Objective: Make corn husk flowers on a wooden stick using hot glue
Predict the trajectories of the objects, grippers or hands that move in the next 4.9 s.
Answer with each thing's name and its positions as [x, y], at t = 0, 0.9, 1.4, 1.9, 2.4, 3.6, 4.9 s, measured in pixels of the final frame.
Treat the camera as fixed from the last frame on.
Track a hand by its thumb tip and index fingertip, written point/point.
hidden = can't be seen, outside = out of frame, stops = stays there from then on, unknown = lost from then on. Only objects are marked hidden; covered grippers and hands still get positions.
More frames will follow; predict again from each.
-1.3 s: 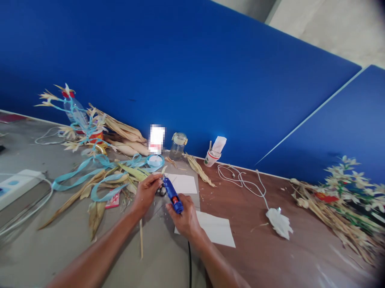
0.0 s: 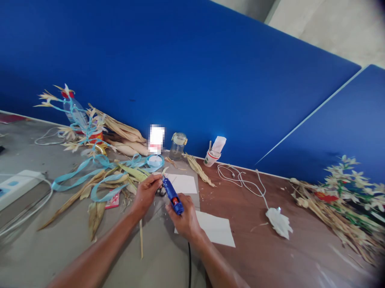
blue hot glue gun: [173, 196] [177, 199] [189, 212] [184, 216] stops
small pale husk strip on thin wire: [164, 171] [163, 171] [164, 172] [173, 187] [171, 187] [168, 185] [168, 183]
left hand: [163, 180]/[165, 177] [161, 179]/[163, 178] [164, 181]/[164, 180] [171, 190]/[170, 191] [171, 189]/[170, 192] [166, 186]/[169, 188] [166, 183]/[167, 184]
right hand: [169, 204]/[171, 207] [175, 207]/[177, 202] [192, 221]/[196, 215] [181, 186]/[178, 185] [173, 185]/[175, 186] [169, 185]/[171, 184] [180, 179]/[181, 179]

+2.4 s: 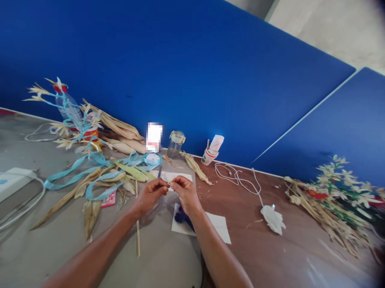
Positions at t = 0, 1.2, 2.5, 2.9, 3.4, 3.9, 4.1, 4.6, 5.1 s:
small pale husk strip on thin wire: [169, 186] [165, 183] [166, 181] [169, 182] [170, 187] [169, 187] [169, 188] [167, 183] [157, 172]
left hand: [168, 188]/[168, 190] [164, 184]/[166, 187] [164, 182]/[164, 182] [166, 185]/[167, 185] [167, 187]/[169, 189] [167, 187]/[168, 188] [166, 187]/[169, 189] [166, 186]/[167, 187] [156, 176]/[155, 175]
right hand: [171, 183]/[172, 184] [166, 183]/[169, 182] [178, 177]/[178, 178] [177, 174]/[172, 179] [174, 179]/[175, 182] [173, 180]/[173, 182] [172, 181]/[173, 183] [187, 173]/[187, 174] [200, 165]/[199, 171]

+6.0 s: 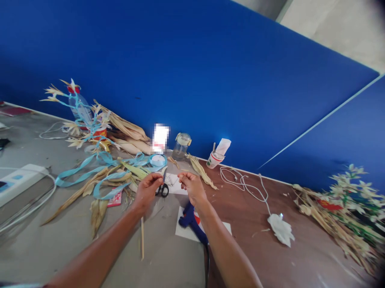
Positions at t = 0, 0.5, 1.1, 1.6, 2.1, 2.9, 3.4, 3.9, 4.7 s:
right hand: [180, 176]/[179, 177] [179, 171]/[181, 181] [168, 173]/[164, 174] [168, 170]/[168, 175] [179, 175]/[181, 181] [176, 173]/[179, 182] [173, 182]/[173, 182] [177, 182]/[175, 183] [179, 182]/[178, 181]

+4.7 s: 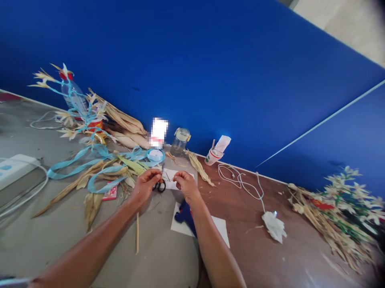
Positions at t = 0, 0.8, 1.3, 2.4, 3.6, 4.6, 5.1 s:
small pale husk strip on thin wire: [162, 174] [148, 166] hidden hidden hidden hidden hidden
pale green corn husk leaf: [134, 166] [134, 166] [144, 174] [162, 171] [172, 169] [159, 176] [167, 176]
left hand: [162, 175]/[162, 174] [148, 165]/[147, 165] [140, 162]/[139, 163] [156, 172]/[156, 172] [166, 181]/[165, 183] [163, 177]/[161, 180] [166, 178]/[166, 178]
right hand: [177, 178]/[176, 177] [172, 178]/[173, 184] [155, 176]/[152, 173] [165, 170]/[168, 172] [173, 170]/[175, 175] [183, 177]/[182, 180] [171, 178]/[170, 182]

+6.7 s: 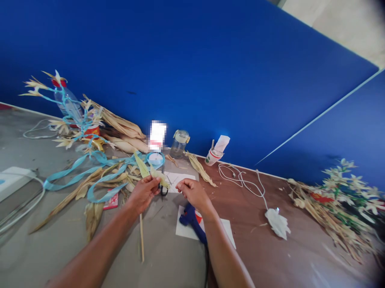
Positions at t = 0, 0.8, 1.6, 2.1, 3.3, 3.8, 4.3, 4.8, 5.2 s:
pale green corn husk leaf: [159, 177] [162, 177] [160, 177] [161, 178] [166, 182] [165, 180] [162, 178] [169, 187] [178, 174]
left hand: [162, 178]/[158, 180] [165, 181]/[162, 183] [162, 179]/[158, 182] [167, 182]/[164, 186] [171, 189]/[163, 193] [168, 183]/[168, 186] [164, 180]/[163, 184] [169, 188]/[167, 194] [169, 184]/[168, 189]
right hand: [180, 186]/[176, 189] [171, 184]/[171, 188] [173, 184]/[173, 186] [169, 182]/[170, 186] [173, 183]/[174, 187] [172, 185]/[173, 188] [180, 187]/[178, 187] [176, 180]/[176, 188] [178, 177]/[180, 178]

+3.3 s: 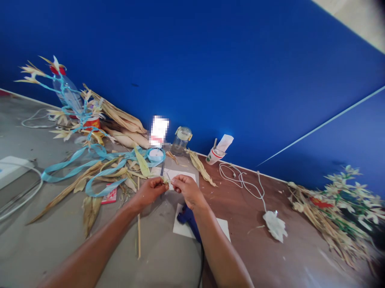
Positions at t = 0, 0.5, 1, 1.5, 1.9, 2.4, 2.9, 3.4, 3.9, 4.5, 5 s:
black-handled scissors: [162, 174] [162, 174] [162, 174] [162, 174] [162, 174] [162, 174] [162, 174] [162, 174] [156, 184] [166, 188] [182, 194]
pale green corn husk leaf: [165, 180] [165, 178] [162, 176] [168, 185] [179, 172] [179, 172] [177, 173] [161, 174] [157, 172] stops
left hand: [170, 187]/[162, 191] [167, 181]/[168, 184] [164, 177]/[162, 182] [168, 186]/[166, 192] [168, 182]/[167, 187] [168, 180]/[168, 185] [166, 180]/[166, 177] [162, 176]/[160, 176] [158, 174]/[156, 174] [154, 173]/[147, 177] [150, 172]/[142, 178]
right hand: [172, 181]/[174, 185] [172, 183]/[172, 187] [179, 185]/[177, 186] [176, 179]/[175, 186] [178, 175]/[180, 176] [179, 174]/[182, 176] [177, 174]/[179, 177] [188, 186]/[186, 187] [157, 183]/[163, 179] [166, 189]/[169, 185] [182, 206]/[175, 193]

